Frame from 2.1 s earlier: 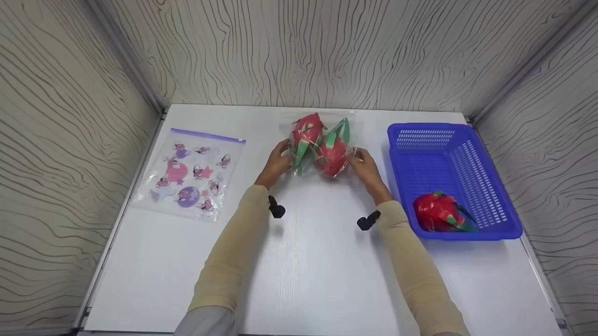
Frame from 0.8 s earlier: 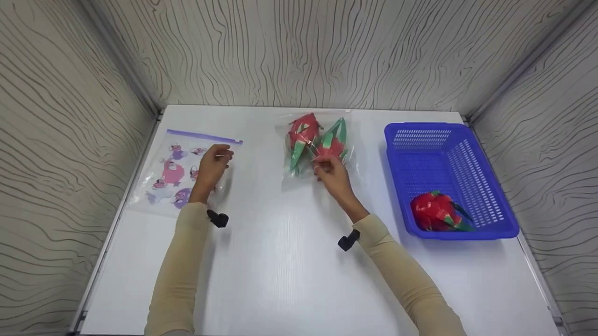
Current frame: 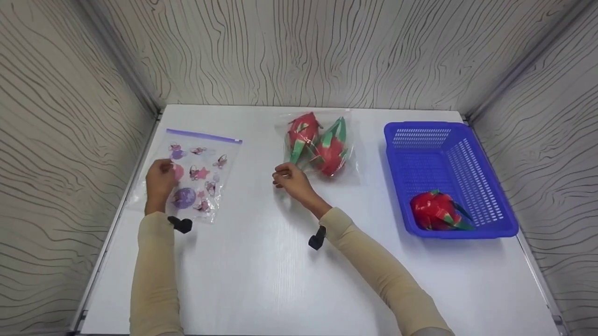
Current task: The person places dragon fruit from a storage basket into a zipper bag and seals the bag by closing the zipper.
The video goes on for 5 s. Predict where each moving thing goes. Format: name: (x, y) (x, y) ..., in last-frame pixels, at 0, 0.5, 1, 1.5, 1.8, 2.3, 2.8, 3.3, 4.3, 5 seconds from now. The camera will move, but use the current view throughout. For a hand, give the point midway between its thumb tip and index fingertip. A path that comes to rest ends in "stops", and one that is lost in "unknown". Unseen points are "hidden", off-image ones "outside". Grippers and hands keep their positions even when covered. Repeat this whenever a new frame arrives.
printed zipper bag with purple zip: (188, 175) (188, 175) (196, 174) (213, 172) (216, 173) (222, 174) (224, 171) (227, 163) (239, 161) (252, 155)
left hand: (179, 173) (159, 185) (166, 189) (180, 189) (184, 185) (188, 187) (191, 186) (191, 173) (208, 154) (220, 149)
right hand: (283, 181) (265, 186) (262, 188) (264, 187) (265, 187) (266, 190) (269, 189) (278, 180) (295, 172) (303, 160)

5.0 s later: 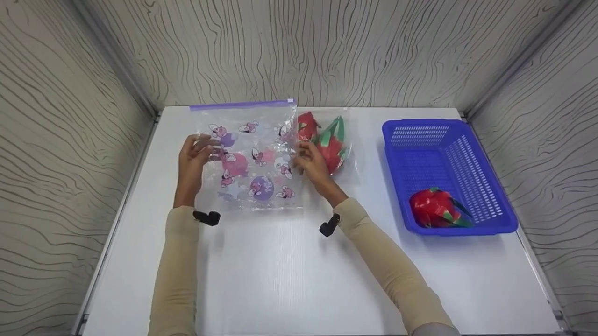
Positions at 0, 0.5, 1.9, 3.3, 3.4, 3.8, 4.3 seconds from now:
printed zipper bag with purple zip: (250, 156) (256, 162) (266, 158) (276, 161) stops
left hand: (218, 150) (225, 151) (238, 135) (284, 131) stops
right hand: (302, 160) (308, 149) (309, 146) (305, 150) (304, 152) (301, 154) (295, 158)

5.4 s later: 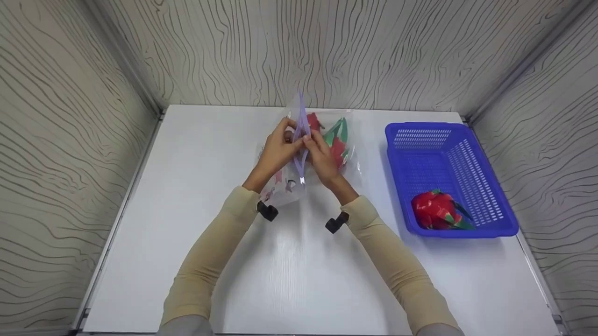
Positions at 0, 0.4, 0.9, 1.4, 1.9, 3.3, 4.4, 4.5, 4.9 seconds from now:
left hand: (310, 143) (308, 148) (300, 150) (286, 145) (274, 141) (280, 142) stops
right hand: (309, 143) (309, 149) (314, 152) (317, 151) (323, 154) (320, 154) (333, 149) (336, 149) (349, 148)

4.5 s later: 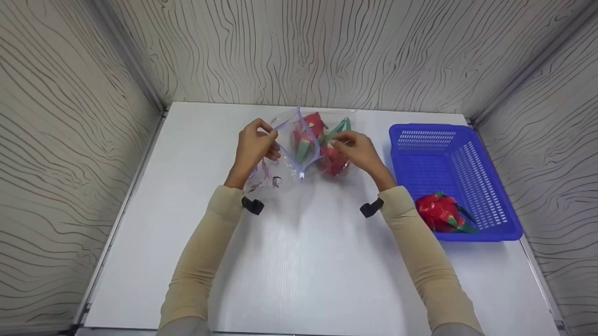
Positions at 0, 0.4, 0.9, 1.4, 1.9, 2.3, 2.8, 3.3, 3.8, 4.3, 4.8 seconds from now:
right hand: (339, 149) (352, 149) (373, 147) (389, 150) (407, 154) (419, 159) (428, 167) (435, 176) (438, 184) (440, 198) (439, 208)

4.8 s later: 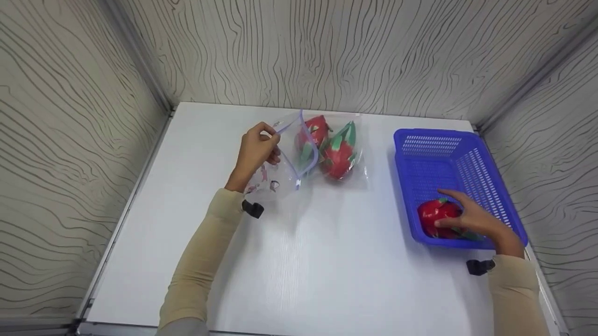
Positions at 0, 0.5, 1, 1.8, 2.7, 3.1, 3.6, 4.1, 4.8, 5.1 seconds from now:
red dragon fruit with green leaves: (442, 218) (442, 218) (442, 217) (439, 215) (441, 216) (442, 214) (441, 211) (441, 206) (442, 196) (442, 192)
right hand: (442, 214) (444, 218) (446, 219) (443, 222) (443, 222) (443, 219) (445, 218) (444, 213) (446, 203) (447, 198)

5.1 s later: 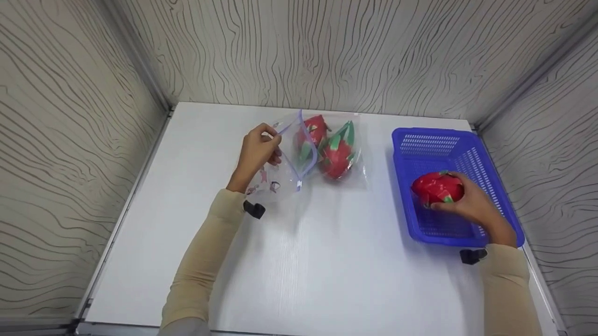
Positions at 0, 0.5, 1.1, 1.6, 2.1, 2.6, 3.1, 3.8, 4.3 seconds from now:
red dragon fruit with green leaves: (438, 189) (439, 182) (438, 173) (434, 166) (431, 162) (426, 157) (421, 153) (414, 149) (408, 146)
right hand: (446, 196) (447, 189) (446, 179) (442, 173) (439, 168) (433, 164) (429, 160) (421, 156) (415, 152)

